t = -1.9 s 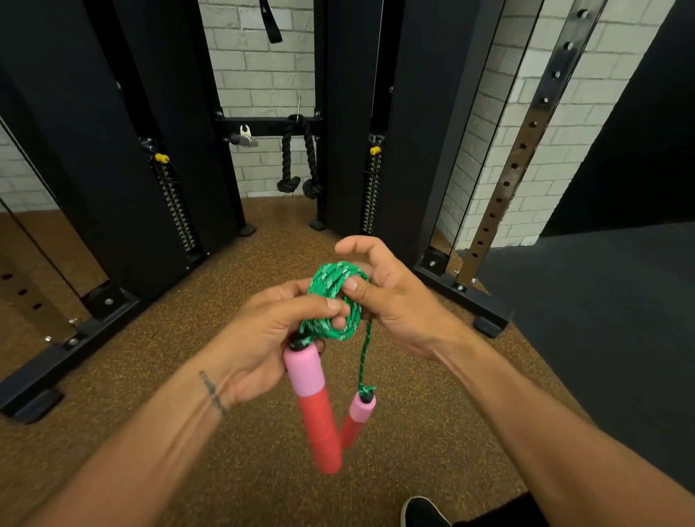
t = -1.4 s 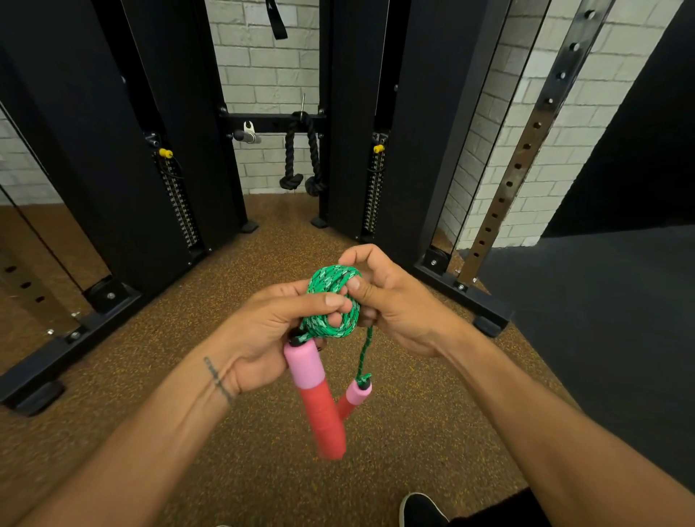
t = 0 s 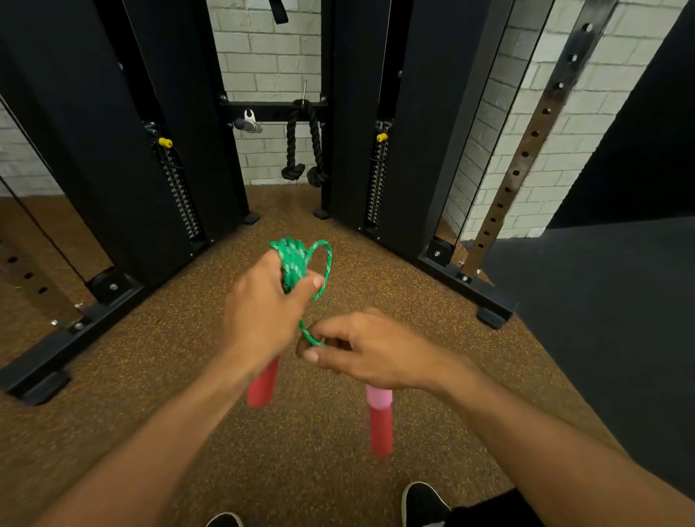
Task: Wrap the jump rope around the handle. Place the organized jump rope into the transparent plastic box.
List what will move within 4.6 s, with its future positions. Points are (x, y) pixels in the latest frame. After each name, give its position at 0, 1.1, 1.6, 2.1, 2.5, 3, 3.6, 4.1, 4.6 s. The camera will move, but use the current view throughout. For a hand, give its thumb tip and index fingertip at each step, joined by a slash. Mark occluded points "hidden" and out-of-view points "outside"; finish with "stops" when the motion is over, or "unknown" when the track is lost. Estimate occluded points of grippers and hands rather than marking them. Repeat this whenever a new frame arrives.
green jump rope with red and pink handles: (295, 277) (336, 340) (336, 328) (344, 330) (326, 321) (323, 323) (260, 325) (90, 415) outside
left hand: (322, 274)/(304, 283) (356, 343)/(352, 344) (357, 331)/(356, 319) (362, 314)/(364, 301) (325, 269)/(328, 275) (330, 277)/(336, 281) (266, 303)/(258, 276) (80, 411)/(88, 377) outside/(33, 505)
right hand: (305, 352)/(319, 359) (360, 332)/(342, 308) (354, 303)/(340, 294) (346, 285)/(328, 295) (329, 269)/(311, 287) (323, 276)/(304, 287) (260, 263)/(247, 295) (55, 375)/(74, 378) (21, 503)/(37, 509)

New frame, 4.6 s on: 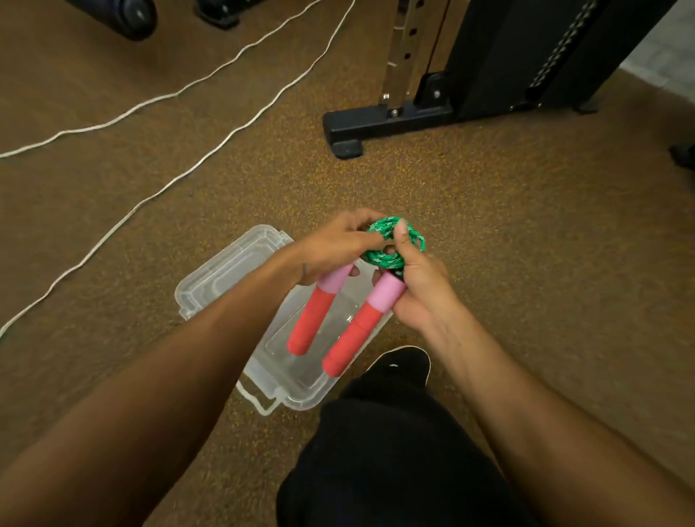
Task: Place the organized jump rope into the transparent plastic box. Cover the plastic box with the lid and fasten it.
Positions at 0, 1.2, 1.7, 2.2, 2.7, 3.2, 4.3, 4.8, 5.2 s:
green jump rope with red and pink handles: (382, 266) (338, 330) (333, 338) (333, 355) (336, 330) stops
transparent plastic lid with handle: (228, 272) (228, 272) (228, 272) (228, 272) (228, 272) (228, 272) (291, 251) (272, 297) (295, 316)
left hand: (388, 243)/(398, 232) (341, 298)/(342, 282) (333, 303)/(330, 290) (333, 311)/(331, 302) (331, 295)/(325, 284) (268, 261)/(268, 256) (286, 246)/(277, 234) (347, 293)/(326, 263) (371, 329)/(356, 298)
right hand: (391, 224)/(380, 236) (337, 299)/(334, 298) (329, 297)/(326, 305) (332, 315)/(332, 314) (342, 296)/(333, 285) (314, 258)/(309, 256) (324, 243)/(315, 247) (328, 238)/(324, 236) (349, 276)/(351, 253)

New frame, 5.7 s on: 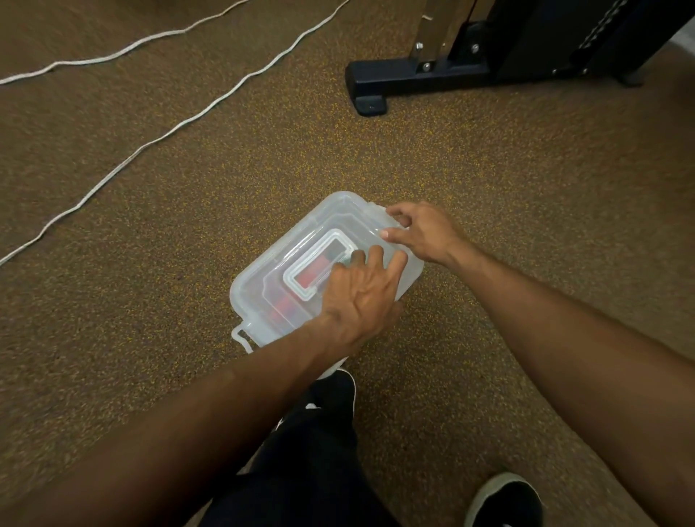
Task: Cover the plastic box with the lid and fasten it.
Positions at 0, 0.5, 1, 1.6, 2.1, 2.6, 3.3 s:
left hand: (403, 301)/(393, 257) (419, 303)/(399, 248) (402, 311)/(391, 235) (398, 310)/(390, 241) (397, 311)/(391, 241) (314, 252)/(295, 225) (278, 311)/(256, 321)
right hand: (382, 232)/(388, 210) (386, 227)/(404, 223) (391, 235)/(402, 223) (389, 229)/(397, 220) (395, 231)/(401, 226) (338, 307)/(333, 261) (282, 341)/(286, 279)

